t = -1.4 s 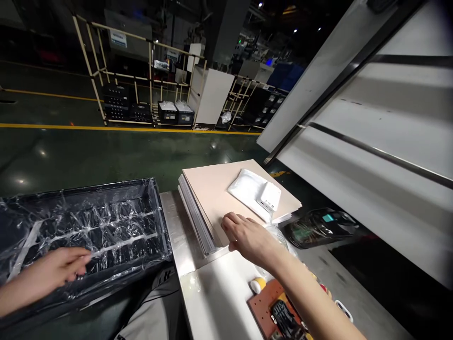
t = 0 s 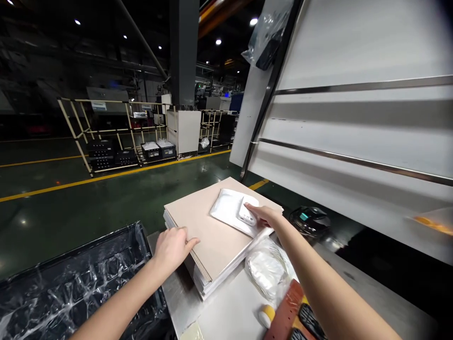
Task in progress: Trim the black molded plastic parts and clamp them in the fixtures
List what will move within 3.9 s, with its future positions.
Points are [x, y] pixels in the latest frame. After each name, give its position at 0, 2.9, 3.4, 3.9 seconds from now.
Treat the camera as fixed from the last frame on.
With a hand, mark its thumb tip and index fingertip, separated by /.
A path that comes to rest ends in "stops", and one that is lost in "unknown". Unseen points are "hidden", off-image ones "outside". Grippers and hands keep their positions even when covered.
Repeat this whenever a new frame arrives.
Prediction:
beige and white cardboard sheet: [216, 225] hidden [46, 337] [75, 321]
flat plastic packet with white box on top: [237, 212] [225, 207] stops
right hand: [246, 203]/[253, 211] [232, 197]/[237, 202] [103, 266]/[109, 254] [123, 325]/[118, 282]

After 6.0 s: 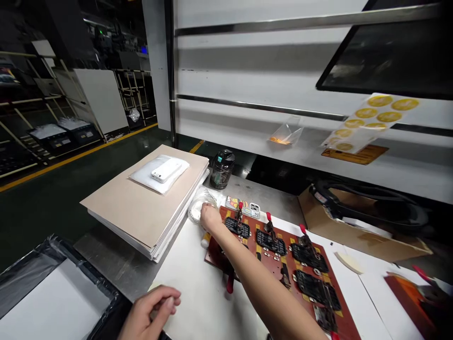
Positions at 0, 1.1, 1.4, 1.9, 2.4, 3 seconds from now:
small clear plastic bag: [204, 204] [208, 249] [210, 299] [194, 334] [198, 328] hidden
left hand: [183, 292]/[189, 295] [202, 247]/[207, 249] [204, 310]/[205, 323] [197, 334]/outside [206, 317]/[204, 323] outside
right hand: [199, 213]/[202, 209] [214, 259]/[214, 252] [214, 289]/[215, 281] outside/[253, 338] outside outside/[208, 330]

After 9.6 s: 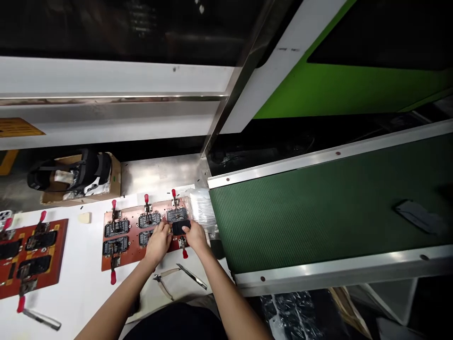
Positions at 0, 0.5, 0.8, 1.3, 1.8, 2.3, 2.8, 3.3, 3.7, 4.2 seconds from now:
black molded plastic part: [147, 238] [147, 238] [147, 238] [147, 238] [150, 236] [149, 236] [109, 260] outside outside outside
cream-handled cutting pliers: [163, 280] [163, 280] [163, 280] [163, 280] [161, 282] [160, 283] [158, 284] outside outside outside
left hand: [170, 233]/[173, 228] [173, 233]/[173, 222] [172, 234]/[173, 224] [173, 233]/[173, 223] [138, 243]/[144, 230] [138, 243]/[144, 234] [113, 268]/[115, 265] outside outside outside

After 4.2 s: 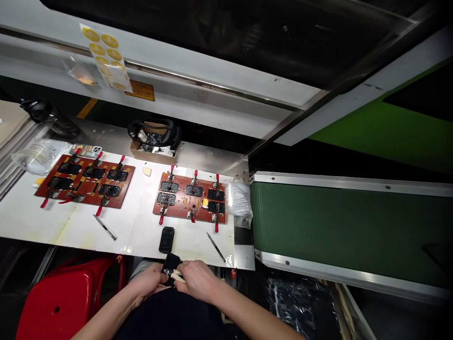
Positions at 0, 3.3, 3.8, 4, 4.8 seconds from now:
black molded plastic part: [171, 266] [175, 236] stops
cream-handled cutting pliers: [176, 276] [204, 237] stops
black molded plastic part: hidden [278, 247] [61, 327] [56, 309] [113, 195]
left hand: [173, 277]/[175, 273] [214, 252]/[215, 248] outside/[47, 311] [13, 322]/[40, 294] [48, 202]/[53, 204]
right hand: [178, 283]/[182, 279] [320, 261]/[311, 259] [67, 334]/outside [58, 314]/[19, 323] [111, 189]/[115, 190]

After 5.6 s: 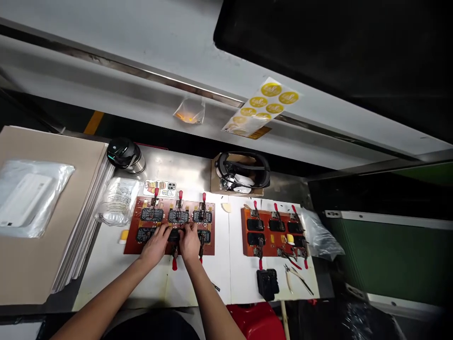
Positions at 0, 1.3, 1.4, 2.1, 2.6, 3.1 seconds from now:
black molded plastic part: [146, 234] [146, 234] [146, 234] [151, 233] [151, 233] [139, 228]
left hand: [164, 240]/[174, 227] [167, 238]/[174, 227] [167, 238]/[174, 227] [143, 237]/[151, 228] [138, 237]/[149, 229] [131, 234]/[137, 223]
right hand: [184, 230]/[183, 229] [171, 266]/[169, 277] [171, 266]/[169, 278] [162, 270]/[162, 278] [132, 281]/[132, 279] unknown

